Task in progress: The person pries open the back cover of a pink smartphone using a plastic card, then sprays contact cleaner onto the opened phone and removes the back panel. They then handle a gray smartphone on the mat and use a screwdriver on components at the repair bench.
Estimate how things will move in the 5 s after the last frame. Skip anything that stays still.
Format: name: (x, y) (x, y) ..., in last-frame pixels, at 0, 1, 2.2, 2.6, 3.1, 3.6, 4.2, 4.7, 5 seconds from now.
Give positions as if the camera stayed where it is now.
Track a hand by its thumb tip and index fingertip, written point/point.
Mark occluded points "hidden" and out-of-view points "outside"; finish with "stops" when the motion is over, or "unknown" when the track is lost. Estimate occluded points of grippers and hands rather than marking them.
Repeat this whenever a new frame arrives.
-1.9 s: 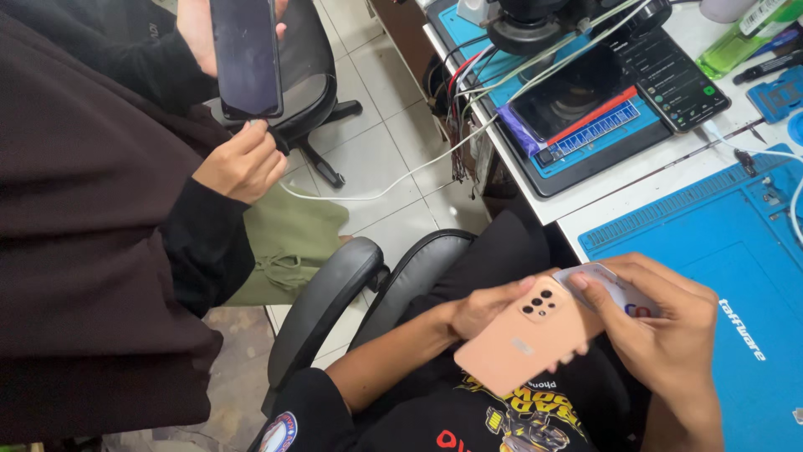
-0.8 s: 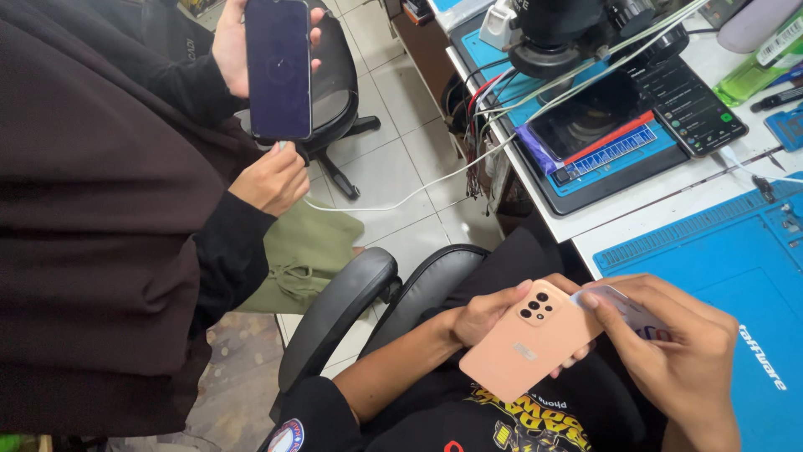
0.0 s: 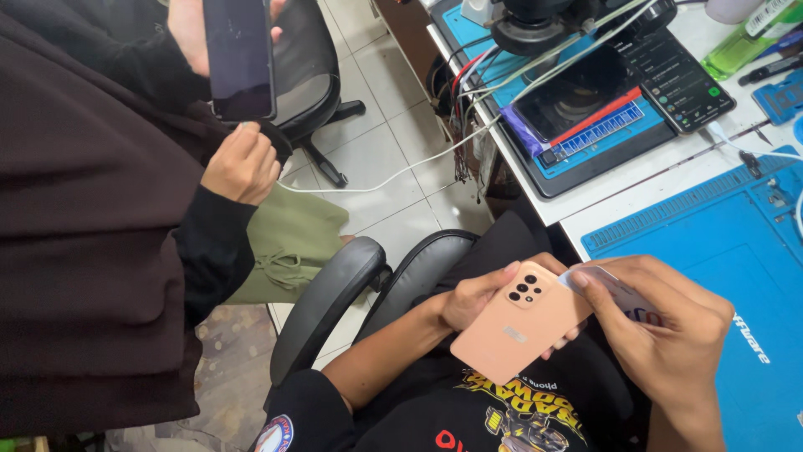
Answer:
pink smartphone: (519, 324) (528, 337) (551, 334) (584, 353) (605, 378) (637, 410) (658, 440) (664, 432) (661, 430)
white plastic pry card: (615, 295) (650, 323) (653, 322) (696, 365) (712, 407) outside outside outside outside
left hand: (514, 266)/(560, 292) (523, 276)/(574, 312) (545, 273)/(593, 305) (593, 296)/(633, 344) (624, 324)/(658, 375) (670, 360)/(696, 423) (698, 409)/outside (701, 396)/outside (696, 392)/(706, 451)
right hand: (579, 275)/(587, 263) (611, 318)/(606, 308) (621, 295)/(630, 290) (658, 353)/(674, 337) (693, 382)/(705, 380) (741, 438)/(750, 444) outside outside outside

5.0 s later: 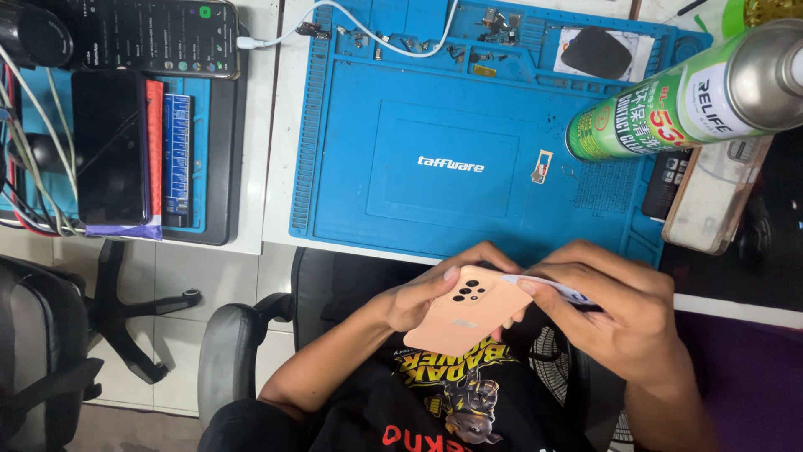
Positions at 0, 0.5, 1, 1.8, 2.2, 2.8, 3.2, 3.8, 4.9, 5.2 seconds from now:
pink smartphone: (468, 311) (461, 309) (454, 308) (447, 275) (439, 256) (447, 265) (449, 265) (419, 269) (418, 368) (420, 371)
white plastic pry card: (551, 288) (532, 277) (516, 272) (497, 193) (472, 163) (492, 182) (492, 183) (447, 179) (469, 310) (459, 312)
green contact cleaner spray can: (686, 102) (686, 102) (686, 102) (686, 102) (711, 177) (584, 278) (586, 277) (702, 109) (618, 127) (618, 127)
left hand: (452, 268)/(513, 274) (445, 265)/(507, 270) (441, 263)/(499, 269) (408, 205)/(492, 221) (391, 193)/(477, 198) (406, 209)/(487, 219) (408, 209)/(488, 216) (381, 208)/(454, 215) (411, 310)/(464, 328) (415, 313)/(469, 344)
right hand: (529, 277)/(534, 269) (513, 268)/(512, 258) (505, 265)/(502, 257) (713, 154)/outside (682, 202)/(776, 130) (539, 289)/(534, 196) (541, 286)/(538, 194) (691, 122)/(780, 74) (445, 318)/(453, 313) (436, 322)/(440, 313)

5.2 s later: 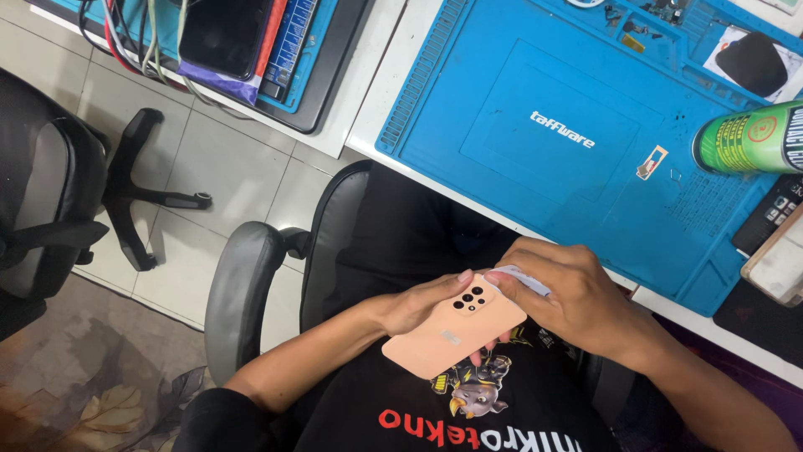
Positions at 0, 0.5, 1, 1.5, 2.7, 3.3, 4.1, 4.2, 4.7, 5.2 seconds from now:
pink smartphone: (453, 326) (460, 324) (461, 324) (463, 326) (469, 268) (480, 143) (505, 175) (518, 189) (553, 157) (573, 143)
white plastic pry card: (521, 279) (529, 268) (523, 263) (506, 260) (547, 273) (583, 239) (646, 221) (675, 211) (709, 143) (671, 165)
left hand: (469, 268)/(507, 317) (484, 263)/(528, 310) (490, 263)/(532, 308) (488, 263)/(530, 308) (439, 194)/(514, 214) (381, 99)/(448, 42) (377, 98)/(474, 125) (414, 120)/(529, 130) (511, 113)/(592, 140) (529, 111)/(585, 114)
right hand: (494, 281)/(497, 275) (504, 280)/(514, 273) (500, 277)/(519, 271) (487, 274)/(507, 272) (519, 270)/(524, 268) (547, 227)/(559, 233) (593, 228)/(594, 220) (624, 229)/(620, 220) (651, 157)/(655, 146) (629, 159)/(625, 138)

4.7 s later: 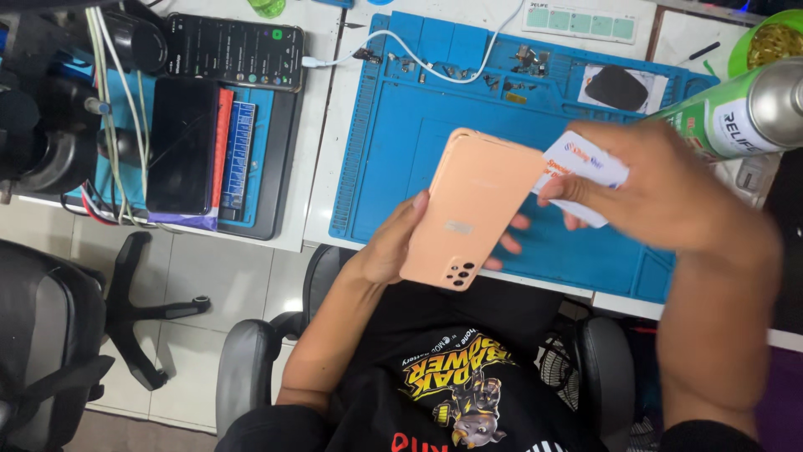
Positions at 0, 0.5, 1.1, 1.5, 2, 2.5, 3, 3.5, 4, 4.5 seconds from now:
pink smartphone: (472, 210) (488, 191) (479, 202) (470, 199) (442, 186) (417, 179) (399, 208) (277, 249) (219, 304) (202, 326)
white plastic pry card: (581, 175) (567, 193) (547, 206) (548, 198) (549, 192) (488, 184) (488, 184) hidden hidden hidden
left hand: (421, 189)/(502, 186) (439, 179)/(495, 162) (432, 181)/(493, 189) (418, 180)/(485, 186) (390, 161)/(469, 157) (359, 176)/(444, 151) (359, 245)/(400, 203) (213, 315)/(271, 214) (167, 384)/(202, 276) (153, 401)/(191, 292)
right hand: (546, 192)/(550, 180) (537, 194)/(529, 177) (521, 215)/(524, 207) (517, 210)/(518, 203) (517, 198)/(519, 194) (500, 194)/(504, 179) (451, 209)/(457, 199) (319, 227)/(324, 220) (258, 272)/(258, 262) (239, 299)/(233, 287)

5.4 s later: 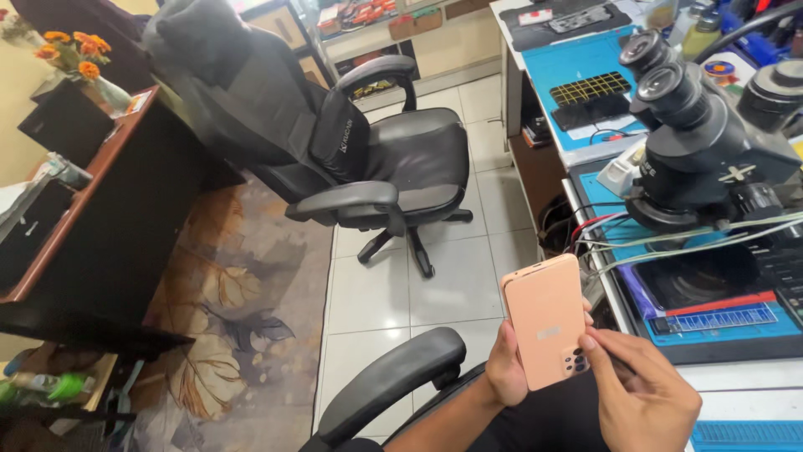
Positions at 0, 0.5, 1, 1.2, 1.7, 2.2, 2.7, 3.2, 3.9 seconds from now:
pink smartphone: (547, 321) (553, 343) (521, 333) (517, 331) (536, 332) (545, 327) (535, 312) (512, 309) (513, 303)
left hand: (499, 321)/(574, 295) (514, 367)/(559, 309) (484, 361)/(543, 311) (480, 357)/(544, 313) (493, 354)/(563, 322) (500, 338)/(572, 301) (484, 307)/(552, 274) (463, 306)/(525, 273) (465, 283)/(531, 265)
right hand: (586, 337)/(593, 323) (584, 346)/(593, 342) (559, 339)/(566, 327) (558, 336)/(560, 325) (577, 332)/(579, 327) (624, 335)/(621, 334) (701, 362)/(713, 367) (664, 343)/(660, 330) (703, 327)/(705, 326)

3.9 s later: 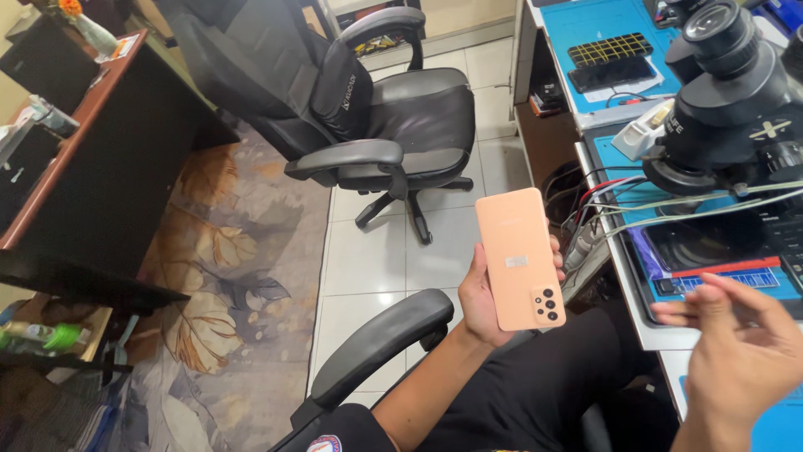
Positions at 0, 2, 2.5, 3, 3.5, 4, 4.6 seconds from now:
pink smartphone: (521, 260) (592, 305) (680, 376) (710, 403) (662, 367) (597, 325) (577, 317)
left hand: (473, 239)/(541, 222) (556, 272)/(618, 288) (657, 328)/(682, 321) (689, 357)/(717, 351) (646, 333)/(657, 325) (603, 316)/(601, 289) (581, 307)/(584, 286)

